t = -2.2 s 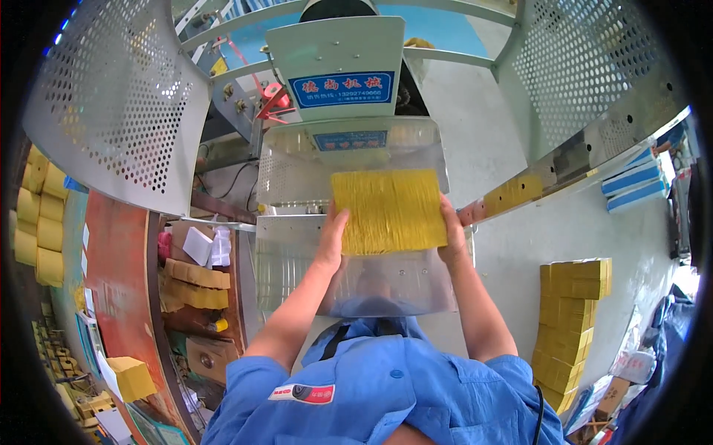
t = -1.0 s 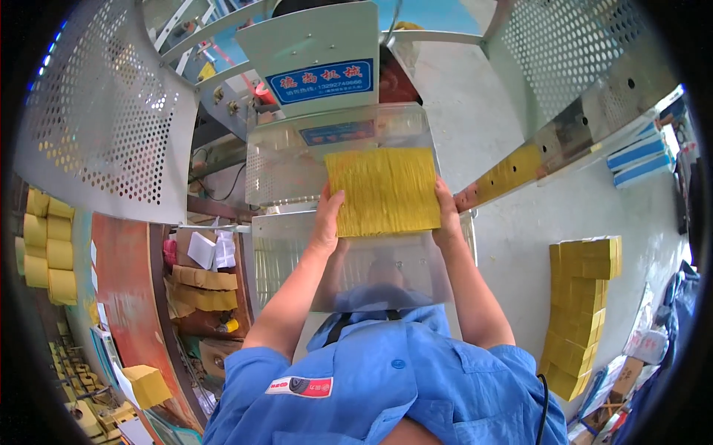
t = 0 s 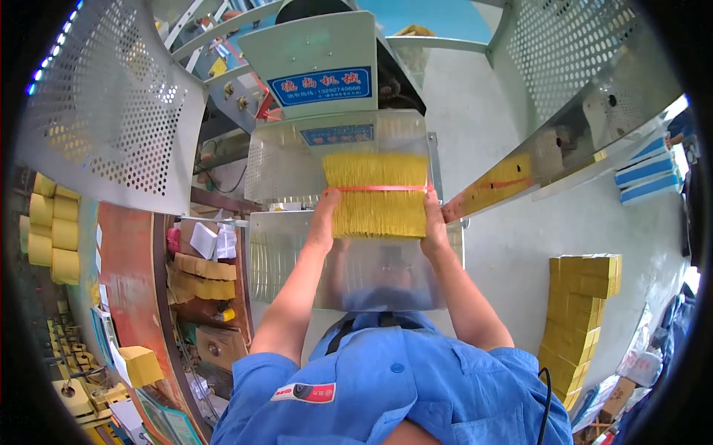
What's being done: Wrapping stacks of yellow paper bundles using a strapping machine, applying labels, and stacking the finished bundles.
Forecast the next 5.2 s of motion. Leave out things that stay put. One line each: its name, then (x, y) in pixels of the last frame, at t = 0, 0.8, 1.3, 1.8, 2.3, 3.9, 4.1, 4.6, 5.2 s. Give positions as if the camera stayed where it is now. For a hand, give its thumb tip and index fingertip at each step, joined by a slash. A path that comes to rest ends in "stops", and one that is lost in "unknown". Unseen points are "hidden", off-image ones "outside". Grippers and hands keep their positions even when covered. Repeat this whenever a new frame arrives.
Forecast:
yellow paper bundle: (378, 195) (340, 281) (337, 279) (358, 300) (489, 392) (597, 321) stops
left hand: (335, 192)/(347, 185) (294, 288)/(296, 276) (289, 277)/(288, 271) (316, 271)/(334, 270) (497, 359)/(494, 361) (602, 310)/(600, 298) (598, 309)/(599, 295) (597, 313)/(602, 298) (550, 310)/(544, 299)
right hand: (431, 194)/(420, 184) (398, 273)/(395, 265) (400, 272)/(395, 267) (408, 303)/(407, 290) (502, 409)/(504, 399) (591, 339)/(588, 332) (590, 337)/(587, 331) (586, 336)/(581, 333) (581, 341)/(581, 339)

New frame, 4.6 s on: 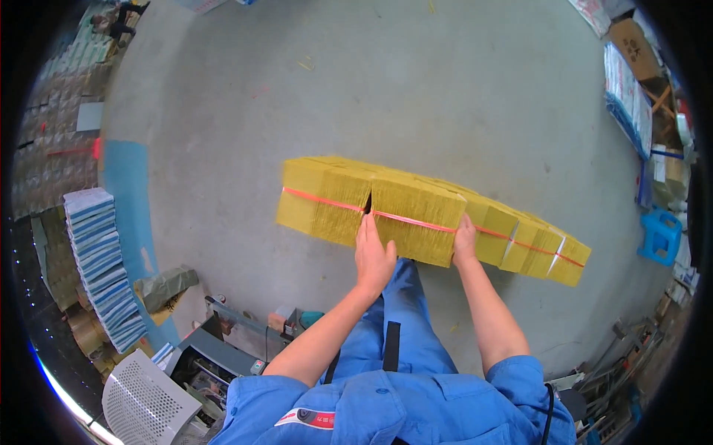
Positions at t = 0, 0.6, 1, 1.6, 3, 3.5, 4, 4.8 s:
left hand: (388, 243)/(366, 216) (323, 341)/(316, 328) (319, 383)/(321, 382) (345, 409)/(349, 403) unknown
right hand: (461, 213)/(455, 209) (435, 273)/(435, 264) (348, 305)/(344, 296) (318, 390)/(317, 388) unknown

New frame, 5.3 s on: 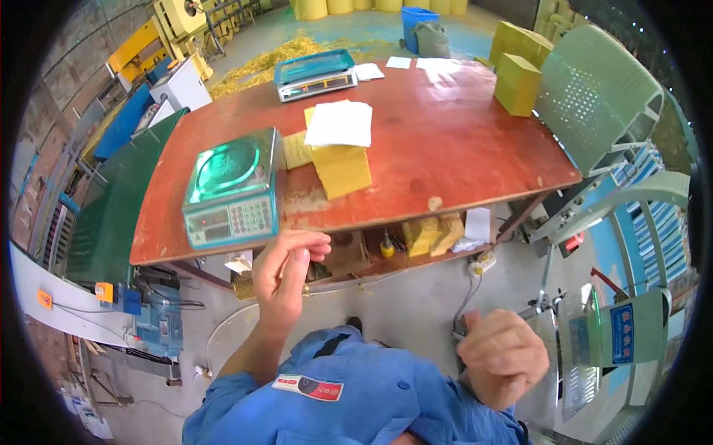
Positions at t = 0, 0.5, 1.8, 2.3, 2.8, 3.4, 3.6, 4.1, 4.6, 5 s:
white paper sheet: (340, 123) (340, 123) (346, 117) (361, 124) (491, 149) (549, 401) (504, 438) (499, 379) (495, 389) (492, 381)
left hand: (301, 252)/(319, 242) (341, 140)/(335, 118) (345, 124)/(342, 116) (329, 103)/(330, 100) (448, 169)/(457, 162) (512, 384)/(531, 383) (483, 414)/(503, 418) (490, 342)/(488, 354) (489, 369)/(514, 374) (448, 396)/(473, 386)
right hand: (513, 382)/(490, 368) (393, 147)/(384, 142) (353, 120)/(344, 107) (318, 122)/(320, 108) (464, 185)/(494, 160) (493, 379)/(533, 395) (467, 408)/(506, 432) (458, 370)/(504, 386) (459, 391)/(501, 396) (455, 405)/(485, 397)

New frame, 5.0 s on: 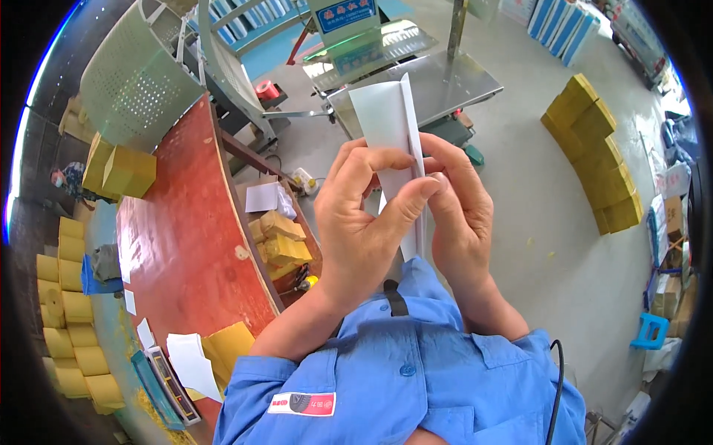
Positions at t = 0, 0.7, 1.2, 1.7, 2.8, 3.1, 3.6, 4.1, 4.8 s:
white paper sheet: (390, 145) (322, 150) (167, 372) (167, 403) (124, 273) (155, 314) (108, 222) (117, 200) (126, 171)
white paper sheet: hidden hidden hidden (168, 430) (128, 226) (141, 238) (134, 196) (148, 164) (160, 154)
white paper sheet: hidden hidden (198, 278) (169, 287) stops
left hand: (427, 187)/(407, 162) (340, 178)/(339, 169) (187, 378)/(190, 379) (182, 419)/(189, 420) (129, 293)/(123, 289) (155, 328)/(149, 327) (103, 233)/(99, 229) (111, 210)/(109, 213) (119, 171)/(115, 179)
right hand: (435, 175)/(418, 141) (355, 180)/(348, 127) (172, 319)/(172, 322) (167, 352)/(151, 343) (132, 215)/(134, 220) (143, 224)/(144, 229) (137, 184)/(137, 189) (149, 163)/(145, 168) (146, 163)/(146, 169)

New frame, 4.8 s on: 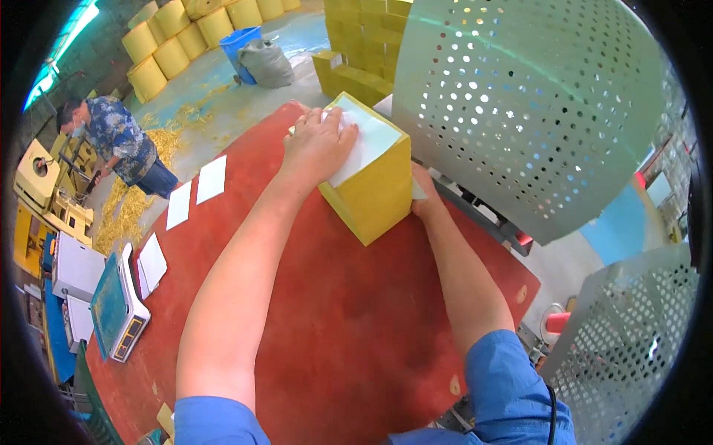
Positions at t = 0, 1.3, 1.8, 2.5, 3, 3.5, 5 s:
yellow paper bundle: (368, 178) outside outside outside outside outside outside
white paper sheet: (359, 141) outside outside outside outside hidden hidden
white paper sheet: (418, 189) outside outside outside outside outside hidden
left hand: (350, 128)/(332, 111) outside outside outside outside outside outside
right hand: (392, 162)/(382, 162) (406, 443)/(397, 436) outside outside outside outside outside

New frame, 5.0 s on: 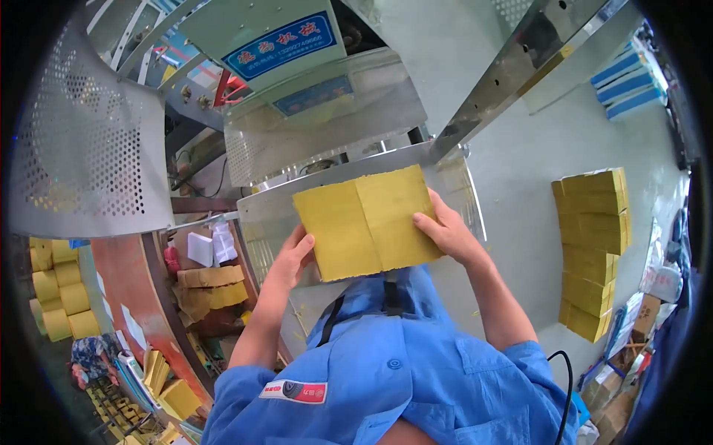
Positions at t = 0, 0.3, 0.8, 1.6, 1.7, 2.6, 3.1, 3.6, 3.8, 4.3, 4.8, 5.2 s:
yellow paper bundle: (368, 222) (373, 178) (369, 188) (373, 181) (373, 181) (377, 180) (384, 178) (384, 175) (385, 176) (382, 178) (371, 166) (356, 218)
left hand: (310, 236)/(312, 217) (335, 242)/(322, 211) (341, 245)/(339, 243) (342, 236)/(337, 236) (341, 236)/(339, 232) (343, 235)/(337, 236) (349, 235)/(345, 231) (353, 227)/(348, 217) (354, 227)/(348, 215) (351, 230)/(346, 220) (343, 223)/(331, 208) (308, 230)/(308, 224)
right hand: (421, 214)/(419, 184) (430, 196)/(422, 159) (431, 203)/(426, 157) (446, 198)/(440, 168) (454, 197)/(441, 170) (459, 188)/(450, 164) (462, 187)/(454, 166) (380, 205)/(383, 141) (375, 210)/(382, 143) (439, 209)/(440, 170) (422, 193)/(430, 168) (415, 204)/(414, 206)

